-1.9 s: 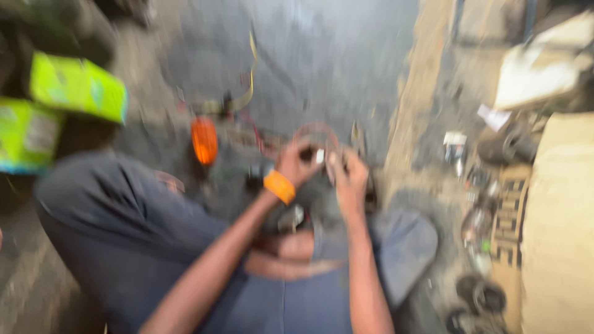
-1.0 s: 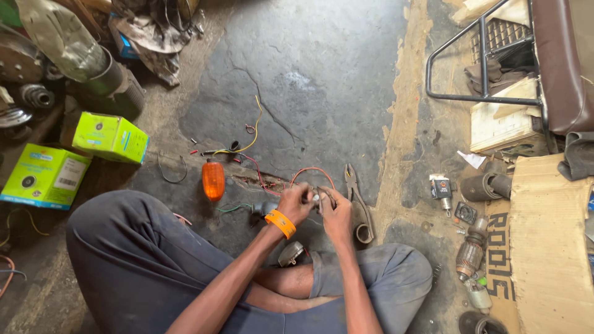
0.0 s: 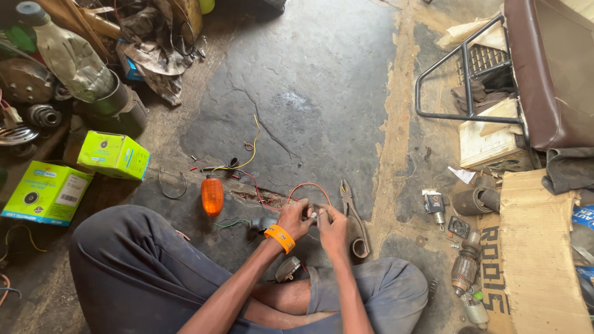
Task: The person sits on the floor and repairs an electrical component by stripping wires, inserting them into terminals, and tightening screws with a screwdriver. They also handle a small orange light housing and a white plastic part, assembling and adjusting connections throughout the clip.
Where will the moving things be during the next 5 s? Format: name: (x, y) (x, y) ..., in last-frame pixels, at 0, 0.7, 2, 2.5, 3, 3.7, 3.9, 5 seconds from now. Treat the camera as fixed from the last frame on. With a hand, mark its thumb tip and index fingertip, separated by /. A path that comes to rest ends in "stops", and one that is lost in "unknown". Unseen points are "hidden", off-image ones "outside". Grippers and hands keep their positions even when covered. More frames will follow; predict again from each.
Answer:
small silver-white bulb socket: (313, 215) (311, 214) (317, 221) (315, 216) (316, 202) (316, 208) stops
folded piece of brown sandpaper: (320, 217) (318, 220) (324, 216) (323, 216) (331, 210) (327, 210) (327, 210) (323, 220)
left hand: (314, 217)/(308, 214) (313, 216)/(306, 213) (314, 221)/(308, 218) (312, 214)/(308, 214) (315, 205)/(313, 198) (316, 212)/(315, 203) (320, 215)/(317, 210) (316, 217)/(301, 214)
right hand: (321, 210)/(316, 206) (321, 211)/(318, 207) (324, 213)/(321, 208) (323, 211)/(319, 207) (335, 206)/(328, 202) (326, 206)/(326, 200) (325, 206)/(326, 200) (323, 209)/(323, 209)

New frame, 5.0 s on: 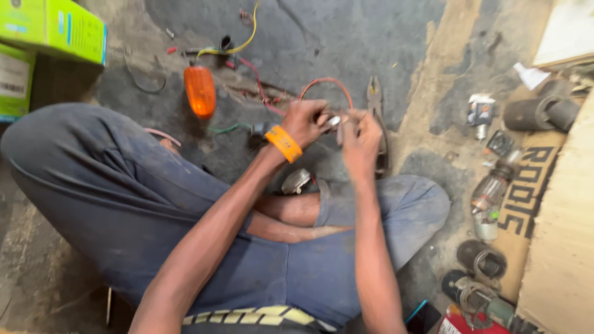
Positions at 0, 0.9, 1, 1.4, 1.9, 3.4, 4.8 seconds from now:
small silver-white bulb socket: (334, 121) (333, 102) (339, 104) (341, 110) (338, 112) (342, 112) (334, 104)
folded piece of brown sandpaper: (343, 130) (345, 128) (360, 126) (368, 118) (357, 120) (351, 118) (351, 129)
left hand: (334, 126)/(316, 122) (331, 106)/(325, 98) (334, 110)/(337, 95) (337, 117)/(341, 104) (338, 117)/(344, 107) (340, 118)/(344, 109) (331, 108)/(334, 96)
right hand: (344, 117)/(343, 117) (349, 128)/(346, 124) (360, 123)/(356, 118) (368, 119)/(372, 112) (367, 121)/(360, 117) (355, 111)/(348, 107) (354, 120)/(352, 107)

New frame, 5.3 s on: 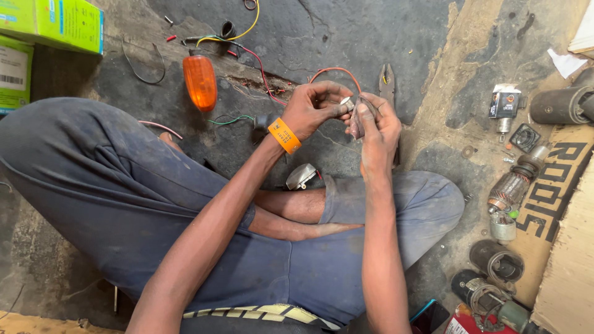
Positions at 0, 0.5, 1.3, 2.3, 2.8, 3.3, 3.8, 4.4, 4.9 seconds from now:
small silver-white bulb socket: (347, 104) (347, 109) (347, 103) (349, 111) (347, 113) (358, 125) (355, 112) (342, 99) (327, 113)
folded piece of brown sandpaper: (358, 119) (356, 120) (368, 139) (356, 124) (358, 122) (363, 117) (370, 112) (350, 122) (350, 119)
left hand: (345, 108)/(350, 95) (344, 113)/(350, 106) (344, 109)/(348, 100) (346, 115)/(348, 108) (346, 116)/(345, 110) (354, 128)/(354, 120) (354, 119)/(361, 110) (345, 105)/(346, 95) (331, 118)/(325, 106)
right hand: (363, 105)/(360, 94) (357, 106)/(357, 96) (366, 121)/(363, 112) (359, 111)/(357, 107) (357, 111)/(354, 109) (358, 108)/(358, 107) (374, 102)/(371, 92) (353, 107)/(349, 104) (351, 111)/(349, 108)

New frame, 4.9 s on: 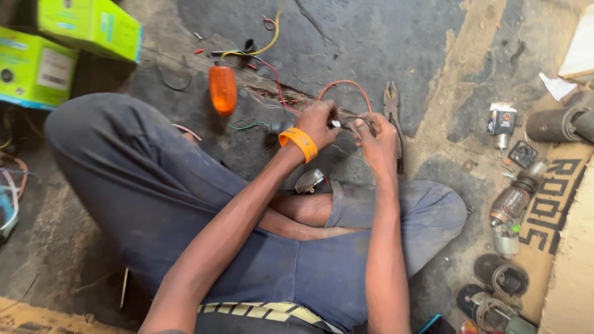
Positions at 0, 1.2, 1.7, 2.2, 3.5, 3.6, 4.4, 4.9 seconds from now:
folded piece of brown sandpaper: (356, 128) (360, 130) (357, 130) (356, 131) (363, 134) (365, 134) (352, 135) (348, 139)
right hand: (358, 121)/(356, 118) (357, 127)/(356, 124) (357, 125)/(356, 123) (355, 127)/(354, 122) (366, 125)/(364, 125) (368, 123)/(365, 122) (352, 122)/(349, 125) (348, 126)/(348, 128)

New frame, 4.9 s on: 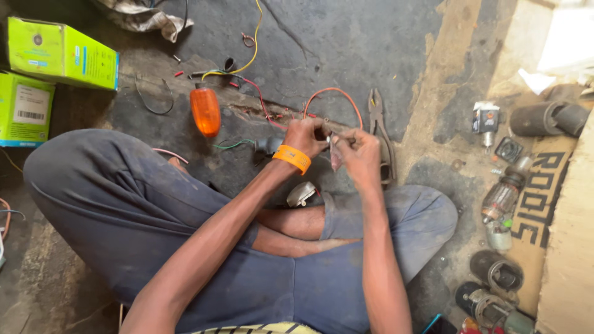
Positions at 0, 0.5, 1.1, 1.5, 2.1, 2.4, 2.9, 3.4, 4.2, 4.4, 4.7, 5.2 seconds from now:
small silver-white bulb socket: (329, 138) (328, 127) (331, 134) (331, 133) (324, 109) (313, 119) (316, 129) (316, 136) (322, 139) (319, 134) (312, 110) (312, 114)
folded piece of brown sandpaper: (336, 151) (358, 143) (339, 146) (339, 145) (333, 148) (327, 133) (333, 134) (327, 152) (331, 145) (330, 149) (311, 164) (331, 144)
left hand: (333, 140)/(329, 132) (328, 131)/(328, 119) (333, 137)/(329, 127) (334, 136)/(330, 126) (323, 119)/(325, 107) (313, 120)/(312, 108) (315, 134)/(315, 125) (317, 141)/(312, 129) (321, 140)/(313, 125) (321, 134)/(309, 121) (311, 113)/(303, 93) (315, 119)/(313, 108)
right hand: (334, 138)/(335, 140) (362, 130)/(359, 130) (339, 133)/(339, 136) (338, 131)/(338, 134) (327, 146)/(324, 143) (327, 137)/(326, 134) (337, 134)/(336, 130) (325, 138)/(326, 132) (327, 134)/(325, 132) (327, 137)/(327, 133) (305, 163)/(303, 163) (333, 136)/(331, 127)

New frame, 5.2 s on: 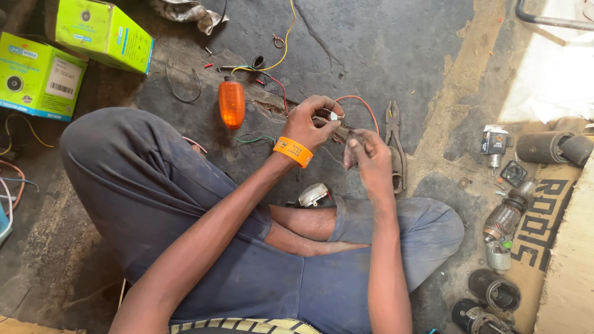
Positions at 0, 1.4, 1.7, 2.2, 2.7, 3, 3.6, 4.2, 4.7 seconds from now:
small silver-white bulb socket: (334, 117) (342, 144) (344, 146) (337, 138) (340, 142) (339, 138) (331, 117) (328, 128) (331, 132)
left hand: (339, 122)/(338, 111) (343, 149)/(344, 141) (344, 147)/(348, 140) (340, 139)/(341, 137) (342, 142)/(343, 133) (340, 142)/(344, 135) (333, 118)/(333, 114) (334, 129)/(333, 123) (337, 136)/(336, 127)

